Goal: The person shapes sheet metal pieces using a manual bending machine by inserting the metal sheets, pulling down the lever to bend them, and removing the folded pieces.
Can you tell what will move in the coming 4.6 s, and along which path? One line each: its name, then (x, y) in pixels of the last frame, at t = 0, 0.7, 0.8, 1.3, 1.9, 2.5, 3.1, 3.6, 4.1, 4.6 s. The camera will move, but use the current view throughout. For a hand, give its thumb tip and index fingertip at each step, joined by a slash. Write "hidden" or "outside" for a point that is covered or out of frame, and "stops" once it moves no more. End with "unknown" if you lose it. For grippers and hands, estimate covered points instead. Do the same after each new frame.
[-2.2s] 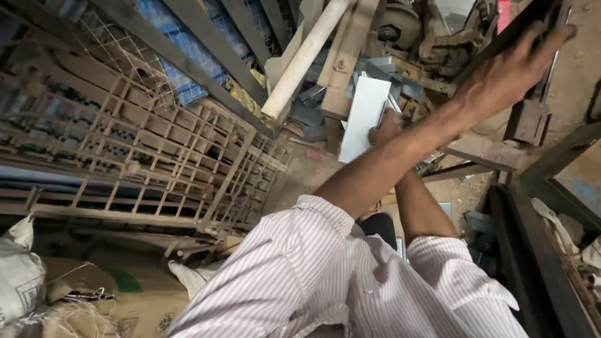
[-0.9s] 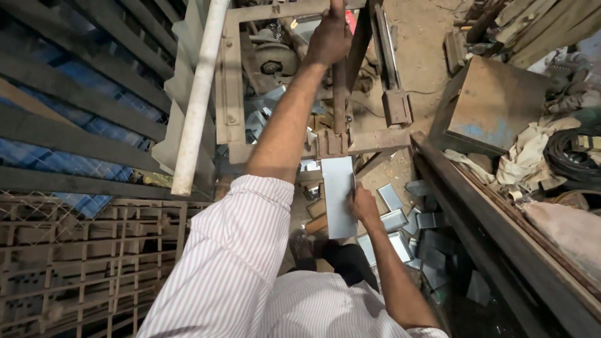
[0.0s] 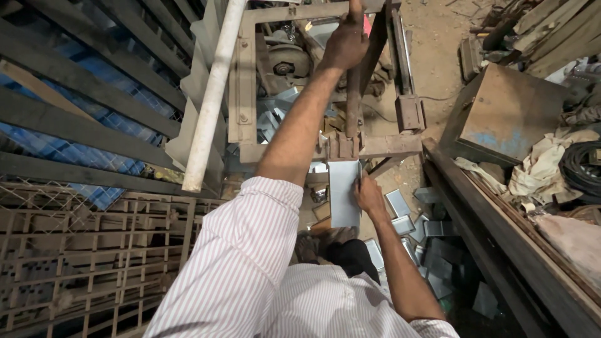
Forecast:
galvanized sheet metal piece with folded ends: (345, 193) (344, 194) (344, 194) (339, 186) (331, 205) (331, 205) (331, 205) (336, 193) (348, 181) (352, 176)
rusty pipe lever of the bending machine: (354, 69) (354, 69) (355, 69) (353, 111) (352, 117) (360, 199) (363, 179) (352, 134) (360, 79) (354, 72)
left hand: (364, 35)/(356, 1) (364, 36)/outside (365, 37)/outside (368, 93)/(362, 75) (374, 89)/(359, 74) (376, 231)/(373, 211) (382, 191)/(368, 187) (377, 133)/(367, 123) (376, 61)/(367, 70) (368, 44)/(361, 57)
right hand: (356, 182)/(360, 182) (355, 181)/(360, 180) (355, 181)/(360, 181) (350, 182)/(360, 166) (381, 89)/(364, 84) (378, 183)/(358, 180) (367, 180)/(365, 175) (361, 192)/(356, 177) (329, 191)/(340, 174) (324, 184)/(339, 171)

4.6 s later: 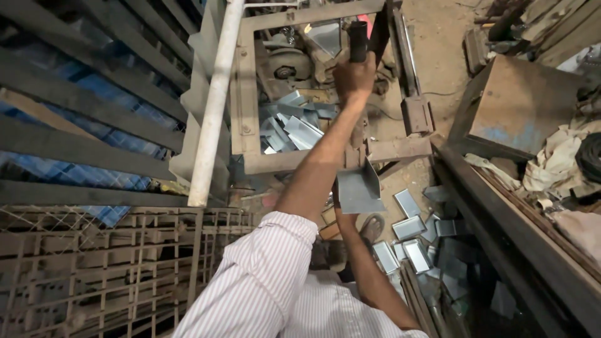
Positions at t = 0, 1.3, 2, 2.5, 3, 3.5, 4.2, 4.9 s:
galvanized sheet metal piece with folded ends: (360, 189) (359, 192) (382, 237) (378, 218) (359, 205) (358, 197) stops
left hand: (370, 52)/(363, 65) (369, 41)/(364, 56) (374, 38)/(366, 50) (360, 35)/(350, 47) (369, 39)/(362, 52) stops
right hand: (332, 193)/(346, 179) (330, 195)/(349, 183) (370, 242)/(380, 232) (379, 229)/(383, 215) (371, 208)/(378, 195) (369, 200)/(370, 190) (365, 187)/(366, 178) (366, 190)/(368, 179)

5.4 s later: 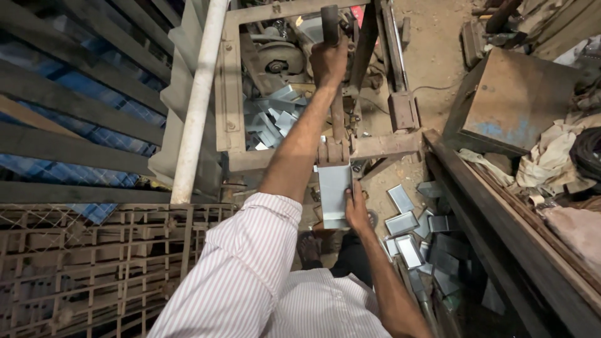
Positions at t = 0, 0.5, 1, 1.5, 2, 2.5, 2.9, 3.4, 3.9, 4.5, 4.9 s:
galvanized sheet metal piece with folded ends: (335, 196) (335, 197) (335, 197) (335, 195) (335, 196) (331, 195) (294, 232) (294, 232) (315, 199) (321, 197) (321, 187)
rusty pipe lever of the bending machine: (333, 73) (335, 75) (331, 75) (335, 70) (332, 73) (329, 116) (323, 128) (327, 219) (328, 208) (335, 101) (326, 92)
left hand: (344, 33)/(338, 47) (348, 38)/(343, 53) (343, 39)/(339, 57) (346, 31)/(346, 51) (343, 37)/(339, 54) (345, 100)/(341, 106) (339, 117)/(333, 120) (343, 225)/(333, 216) (348, 207)/(337, 208) (350, 95)/(346, 99) (340, 72)/(335, 74)
right hand: (348, 190)/(351, 179) (348, 192)/(351, 181) (347, 191)/(354, 179) (350, 191)/(353, 180) (347, 190)/(353, 181) (331, 193)/(355, 174) (368, 117)/(350, 108) (346, 238)/(323, 248) (320, 234)/(322, 213) (327, 211)/(320, 208) (323, 207)/(316, 203)

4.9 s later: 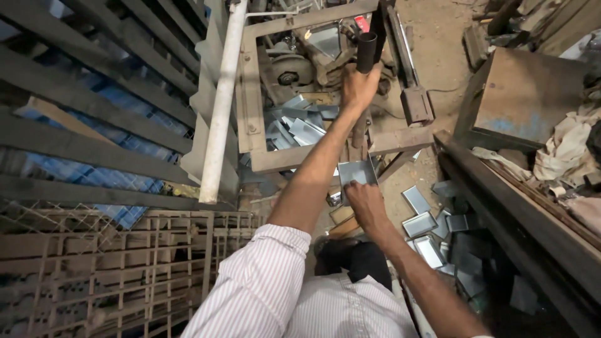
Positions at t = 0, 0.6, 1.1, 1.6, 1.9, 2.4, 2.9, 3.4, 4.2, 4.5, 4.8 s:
galvanized sheet metal piece with folded ends: (358, 177) (378, 169) (370, 180) (369, 188) (371, 207) (449, 233) hidden hidden hidden hidden hidden
rusty pipe lever of the bending machine: (362, 84) (389, 73) (375, 84) (371, 87) (364, 85) (365, 97) (363, 102) (363, 109) (369, 102) stops
left hand: (378, 64)/(371, 68) (404, 44)/(394, 52) (393, 54)/(384, 62) (386, 53)/(382, 72) (380, 54)/(373, 69) (380, 64)/(377, 81) (372, 100)/(371, 85) (288, 230)/(285, 224) (280, 272)/(275, 277) (277, 266)/(276, 264) (276, 265)/(274, 264)
right hand: (358, 197)/(351, 194) (378, 196)/(373, 194) (368, 204)/(365, 203) (369, 214)/(366, 211) (381, 222)/(372, 216) (436, 197)/(456, 161) (352, 79)/(379, 55) (353, 80)/(371, 57) (365, 76)/(384, 53) (359, 74)/(377, 54) (362, 76)/(377, 57)

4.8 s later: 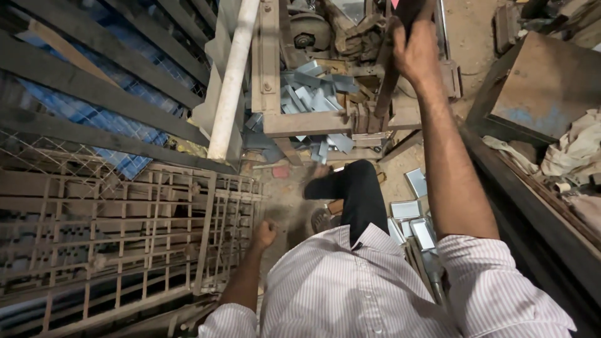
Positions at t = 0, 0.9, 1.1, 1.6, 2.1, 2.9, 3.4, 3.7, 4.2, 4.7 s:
rusty pipe lever of the bending machine: (398, 54) (392, 45) (393, 45) (405, 31) (397, 56) (398, 68) (403, 64) (395, 61) (392, 63) (392, 66)
flat galvanized sheet metal piece with side flange: hidden (267, 193) (256, 199) (263, 190) (312, 140) (310, 127) (345, 211) stops
left hand: (278, 224)/(276, 222) (250, 196)/(256, 206) (247, 195)/(256, 205) (257, 199)/(257, 199) (303, 152)/(298, 145) (313, 134)/(294, 120) (397, 76)/(392, 35) (382, 78)/(380, 39) (383, 75)/(377, 37) (391, 83)/(388, 59)
right hand: (400, 26)/(419, 7) (392, 21)/(399, 19) (391, 17)/(399, 17) (404, 4)/outside (392, 30)/outside (399, 42)/(426, 21) (411, 33)/(432, 15) (396, 32)/(415, 12) (394, 27)/(402, 20) (392, 48)/(426, 21)

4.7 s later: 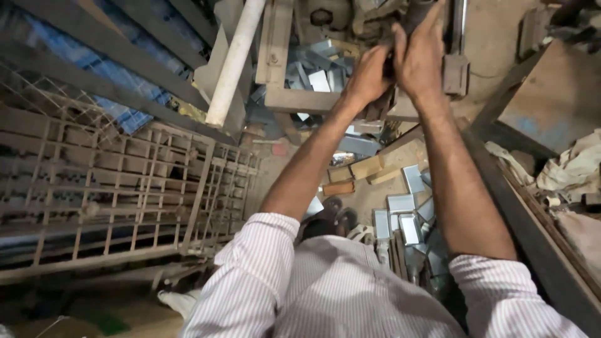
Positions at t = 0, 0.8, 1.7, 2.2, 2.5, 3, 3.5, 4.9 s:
rusty pipe lever of the bending machine: (398, 52) (396, 62) (400, 57) (406, 52) (406, 47) (406, 45) (413, 40) (422, 23)
flat galvanized sheet metal piece with side flange: (313, 207) (313, 207) (313, 207) (313, 207) (313, 207) (313, 207) (313, 207) (327, 89)
left hand: (396, 71)/(396, 44) (390, 74)/(391, 49) (396, 70)/(394, 41) (397, 69)/(397, 39) (398, 66)/(397, 37) (398, 68)/(397, 39) (359, 91)/(350, 83) (309, 87)/(304, 86)
right hand: (400, 31)/(440, 4) (397, 35)/(436, 5) (403, 22)/(422, 4) (405, 18)/outside (404, 19)/outside (403, 18)/outside (406, 17)/outside (412, 12)/outside

